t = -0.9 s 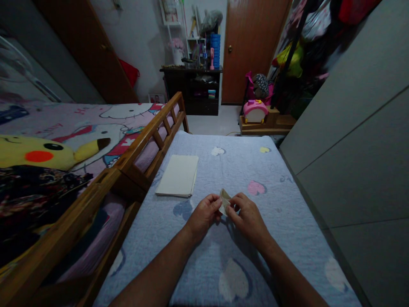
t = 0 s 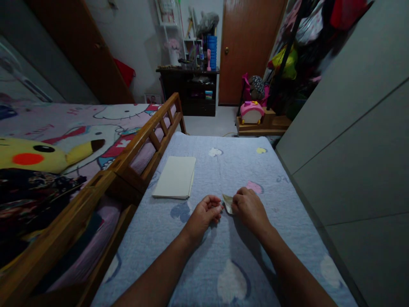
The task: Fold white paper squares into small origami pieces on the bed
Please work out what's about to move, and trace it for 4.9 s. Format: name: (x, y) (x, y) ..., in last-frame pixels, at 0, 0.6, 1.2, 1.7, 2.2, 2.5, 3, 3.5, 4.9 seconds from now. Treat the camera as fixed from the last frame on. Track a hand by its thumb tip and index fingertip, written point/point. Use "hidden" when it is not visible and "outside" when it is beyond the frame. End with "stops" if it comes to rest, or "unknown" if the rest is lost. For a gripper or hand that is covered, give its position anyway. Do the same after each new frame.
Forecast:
folded paper origami boat: (228, 204) (257, 170) (260, 174) (258, 174) (254, 181) (251, 179) (229, 202) stops
right hand: (234, 202)/(234, 206) (263, 170)/(262, 173) (267, 184)/(268, 180) (271, 179)/(268, 181) (265, 189)/(258, 183) (257, 185)/(252, 184) (238, 207)/(232, 206) (234, 208)/(229, 208) (235, 211)/(231, 203)

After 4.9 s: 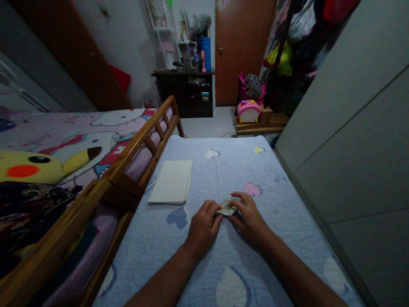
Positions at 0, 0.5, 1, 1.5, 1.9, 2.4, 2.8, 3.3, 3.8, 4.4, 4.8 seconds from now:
folded paper origami boat: (226, 208) (225, 208) (225, 203) (223, 211) (220, 208) (219, 210) (220, 212) (221, 209) (223, 210) (224, 217) (227, 217)
left hand: (219, 215)/(223, 210) (219, 215)/(222, 205) (215, 209)/(215, 198) (217, 211)/(224, 206) (218, 209)/(221, 212) (219, 210)/(221, 216) (218, 212)/(220, 219) (219, 213)/(221, 220) (219, 215)/(221, 222) (221, 218)/(222, 227) (223, 217)/(222, 217)
right hand: (232, 215)/(228, 206) (237, 207)/(232, 205) (233, 209)/(231, 211) (231, 208)/(227, 209) (226, 208)/(225, 201) (224, 211)/(223, 208) (223, 212)/(223, 215) (223, 211)/(225, 217) (224, 213)/(224, 217) (228, 215)/(227, 218) (229, 214)/(226, 217)

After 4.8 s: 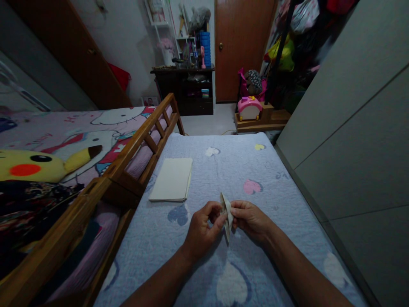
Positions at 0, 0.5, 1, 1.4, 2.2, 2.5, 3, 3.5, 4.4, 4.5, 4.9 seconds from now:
folded paper origami boat: (227, 214) (227, 215) (227, 214) (224, 202) (242, 179) (257, 162) (260, 165) (260, 154) (263, 137) (263, 137) (260, 137)
left hand: (223, 214)/(223, 214) (229, 208)/(232, 207) (226, 206)/(228, 203) (220, 200)/(219, 195) (222, 203)/(216, 193) (221, 204)/(217, 194) (221, 205)/(217, 195) (221, 205)/(216, 195) stops
right hand: (229, 211)/(227, 213) (231, 210)/(226, 211) (232, 209)/(227, 209) (230, 219)/(236, 208) (256, 187)/(256, 190) (270, 168)/(268, 168) (272, 173)/(270, 168) (271, 163)/(269, 163) (272, 144)/(268, 142) (270, 144)/(266, 143) (268, 145)/(264, 143)

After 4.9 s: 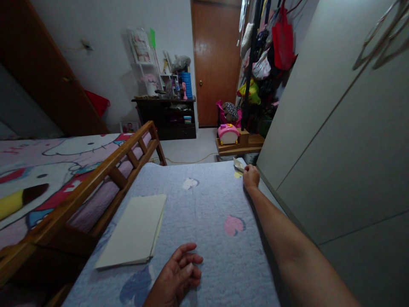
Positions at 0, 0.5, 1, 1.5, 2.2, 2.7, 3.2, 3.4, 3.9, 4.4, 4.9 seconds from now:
left hand: (194, 264)/(194, 248) (193, 262)/(193, 248) (192, 263)/(195, 249) (191, 263)/(194, 249) (192, 264)/(195, 250) (192, 265)/(195, 250) (192, 264)/(194, 251) (191, 266)/(195, 252) (195, 268)/(197, 252) (151, 250)/(154, 234) (159, 243)/(157, 231)
right hand: (247, 172)/(244, 170) (246, 167)/(245, 166) (241, 168)/(238, 165) (244, 168)/(243, 165) (248, 166)/(244, 165) (242, 169)/(241, 165) (241, 167)/(238, 166) (240, 166)/(237, 165) (237, 181)/(234, 175) (198, 265)/(191, 257) (234, 187)/(229, 184)

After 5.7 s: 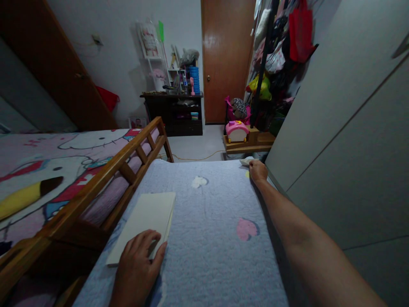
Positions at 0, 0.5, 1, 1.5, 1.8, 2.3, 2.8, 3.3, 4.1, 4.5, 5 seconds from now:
folded paper origami boat: (247, 161) (249, 162) (252, 173) (261, 191) (264, 192) stops
left hand: (165, 243)/(161, 239) (162, 243)/(160, 240) (165, 244)/(161, 239) (163, 243)/(160, 240) (163, 244)/(160, 240) (159, 248)/(158, 245) (154, 246)/(155, 249) (152, 242)/(155, 251) (149, 240)/(154, 243) (124, 239)/(123, 227) (128, 241)/(133, 226)
right hand: (251, 165)/(248, 165) (253, 166)/(251, 165) (256, 176)/(253, 176) (264, 196)/(261, 194) (266, 197)/(264, 196) (265, 206)/(264, 198) (215, 239)/(211, 231) (216, 240)/(210, 239) (216, 240)/(211, 239) (175, 258)/(173, 240) (158, 256)/(155, 237)

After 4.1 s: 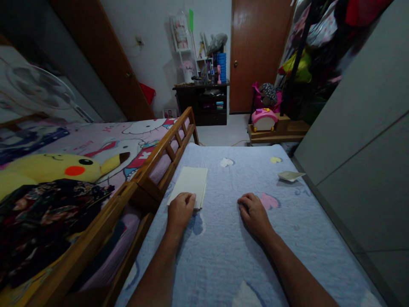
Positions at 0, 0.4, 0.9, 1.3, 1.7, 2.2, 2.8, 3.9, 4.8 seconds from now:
white paper sheet: (189, 186) (189, 186) (189, 186) (190, 187) (190, 188) (190, 187) (235, 221) (237, 228) (237, 228)
left hand: (193, 194)/(195, 198) (176, 192)/(174, 186) (178, 194)/(180, 187) (176, 192)/(181, 184) (177, 192)/(181, 185) (182, 193)/(186, 186) (207, 234)/(219, 232) (223, 234)/(228, 227) (221, 234)/(227, 224)
right hand: (241, 205)/(236, 204) (210, 210)/(208, 199) (198, 208)/(195, 195) (196, 203)/(195, 207) (192, 213)/(193, 202) (197, 201)/(194, 203) (257, 235)/(250, 233) (253, 231)/(254, 218) (254, 229)/(253, 229)

